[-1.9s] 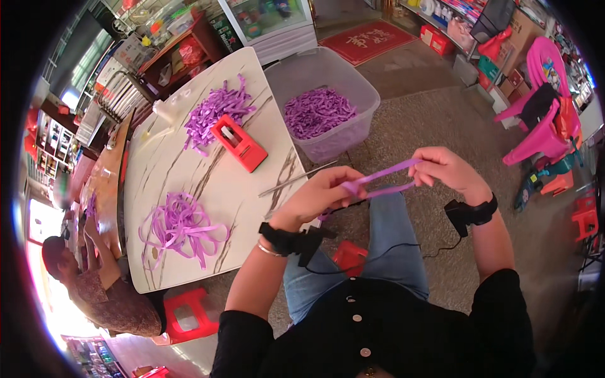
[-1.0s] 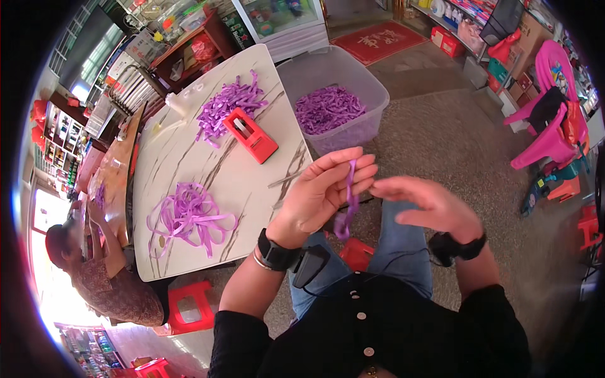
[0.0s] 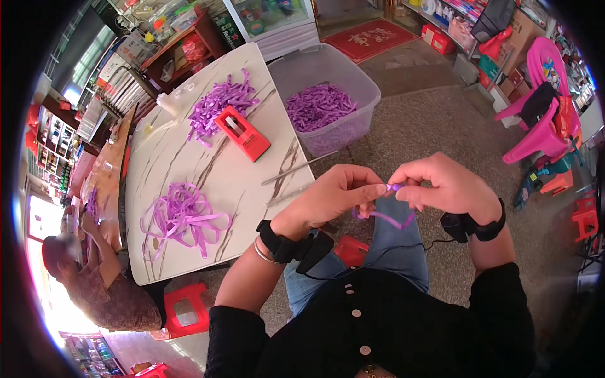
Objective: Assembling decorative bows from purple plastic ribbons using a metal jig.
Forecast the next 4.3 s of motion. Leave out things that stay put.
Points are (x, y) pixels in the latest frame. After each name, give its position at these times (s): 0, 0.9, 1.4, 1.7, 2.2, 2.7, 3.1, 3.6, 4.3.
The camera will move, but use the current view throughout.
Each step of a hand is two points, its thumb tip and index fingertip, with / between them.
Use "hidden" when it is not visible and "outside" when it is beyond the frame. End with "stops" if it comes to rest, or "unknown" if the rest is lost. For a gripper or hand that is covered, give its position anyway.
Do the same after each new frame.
purple ribbon loop: (394, 197) (383, 164) (370, 150) (351, 162) (337, 167) (342, 173) (347, 188) (342, 193) (341, 205)
left hand: (383, 191)/(384, 197) (387, 138)/(397, 143) (377, 117)/(384, 123) (319, 86)/(343, 103) (259, 154)/(270, 176) (270, 190)/(274, 210) (276, 186)/(276, 211) (282, 183)/(282, 212) (310, 195)/(311, 219)
right hand: (403, 193)/(396, 191) (394, 159)/(389, 145) (363, 162)/(357, 163) (369, 219)/(363, 219) (408, 195)/(403, 186) (408, 183)/(408, 148) (385, 193)/(404, 138) (353, 217)/(371, 130) (340, 190)/(337, 186)

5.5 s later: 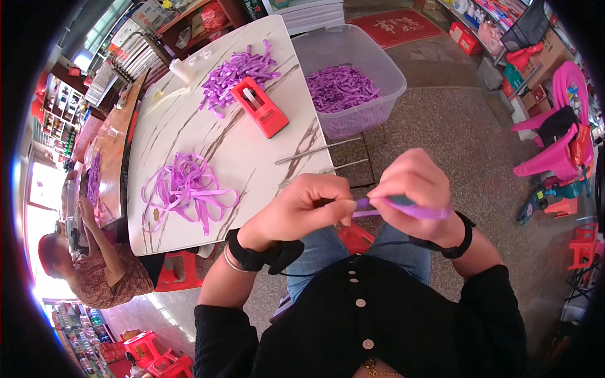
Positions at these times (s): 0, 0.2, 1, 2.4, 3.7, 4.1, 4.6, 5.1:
purple ribbon loop: (386, 207) (373, 196) (363, 215) (353, 161) (365, 209) (368, 210) (378, 165) (336, 121)
left hand: (352, 211)/(341, 222) (355, 208)/(347, 209) (356, 208)/(341, 225) (340, 140)/(340, 137) (343, 135)/(338, 135) (343, 135)/(338, 134) (343, 141)/(338, 141) (338, 143)/(336, 144)
right hand: (376, 202)/(376, 202) (377, 191)/(380, 197) (377, 204)/(375, 217) (350, 158)/(346, 161) (384, 283)/(379, 281) (387, 285)/(381, 281) (434, 179)/(415, 182) (318, 64)/(309, 70)

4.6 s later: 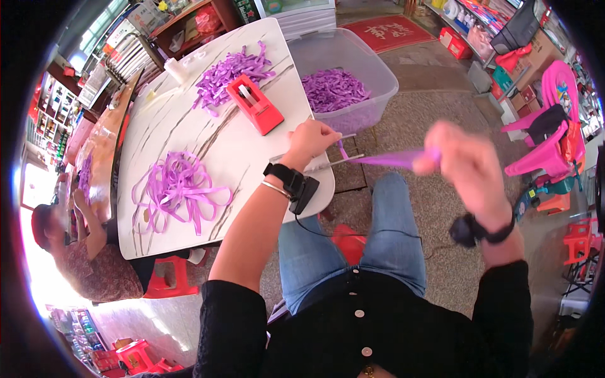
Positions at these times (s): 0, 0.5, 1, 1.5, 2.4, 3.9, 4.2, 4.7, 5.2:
purple ribbon loop: (378, 159) (334, 118) (345, 164) (357, 180) (341, 143) (347, 151) (346, 151) (347, 150) (349, 156)
left hand: (340, 139)/(334, 139) (336, 140)/(333, 142) (338, 141)/(334, 139) (341, 141)/(336, 142) (330, 132)/(326, 135) (340, 175)/(349, 177) (343, 171)/(350, 175) (342, 169)/(352, 169) (342, 176)/(353, 167)
right hand: (441, 160)/(420, 166) (316, 63)/(307, 69) (340, 159)/(339, 166) (378, 227)/(371, 231) (334, 114)/(324, 118) (355, 166)/(353, 170) (353, 166)/(353, 173) (356, 165)/(356, 171) (285, 94)/(286, 94)

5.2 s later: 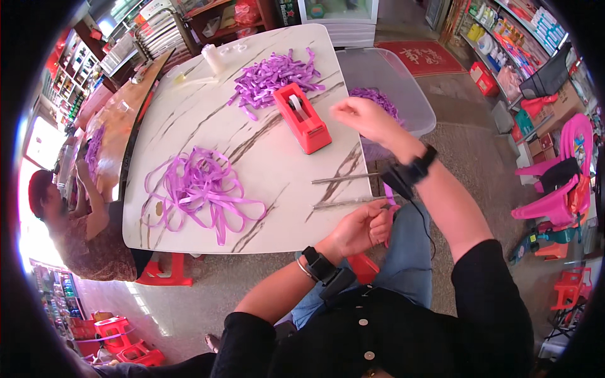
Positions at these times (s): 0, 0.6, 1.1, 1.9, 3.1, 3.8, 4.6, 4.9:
left hand: (379, 211)/(391, 205) (380, 213)/(386, 209) (379, 213)/(378, 212) (378, 210)/(390, 204) stops
right hand: (335, 117)/(334, 117) (316, 133)/(317, 135) (325, 144)/(331, 142) (385, 185)/(392, 185) (368, 193)/(360, 188) (378, 185)/(375, 188) (393, 175)/(386, 185) (392, 182)/(391, 187)

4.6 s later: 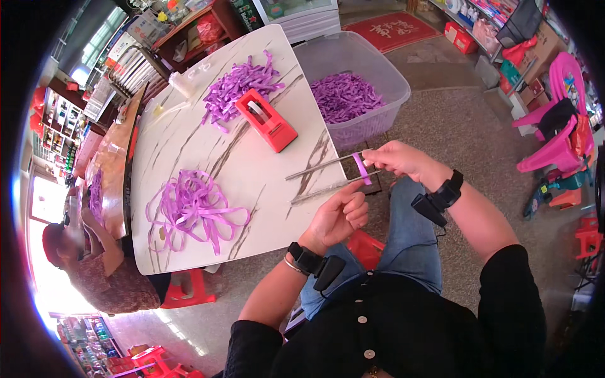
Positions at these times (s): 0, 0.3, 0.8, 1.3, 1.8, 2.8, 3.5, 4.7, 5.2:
purple ribbon loop: (362, 169) (363, 169) (361, 171) (359, 171) (360, 170) (360, 169) (388, 159) hidden hidden
left hand: (354, 192)/(367, 182) (355, 195)/(364, 184) (352, 194)/(365, 183) (352, 194)/(366, 183) (353, 196)/(367, 182) (352, 193)/(367, 180) (201, 347)/(155, 246) (364, 375)/(413, 355) (205, 181)/(198, 173)
right hand: (367, 154)/(365, 166) (370, 161)/(370, 166) (361, 170)/(358, 175) (347, 170)/(344, 177) (361, 163)/(371, 170) (362, 159)/(350, 164) (385, 144)/(381, 151) (227, 37)/outside unknown

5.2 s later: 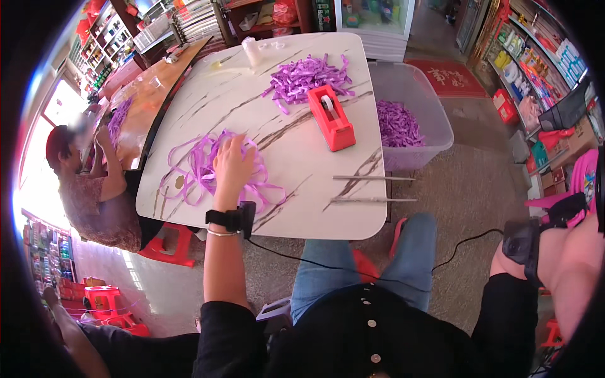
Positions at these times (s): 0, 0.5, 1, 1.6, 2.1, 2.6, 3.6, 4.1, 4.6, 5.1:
purple ribbon loop: hidden (246, 124) (249, 94) (403, 151) (439, 212) (454, 235) (445, 232) (454, 224) (446, 204) (447, 197)
left hand: (254, 148)/(249, 138) (243, 114)/(244, 116) (225, 32)/(240, 39) (336, 130)/(349, 142) (350, 209)/(359, 202) (458, 227)/(460, 216) (452, 219)/(452, 229) (456, 205)/(460, 214) (456, 190)/(459, 194) (450, 157)/(457, 171)

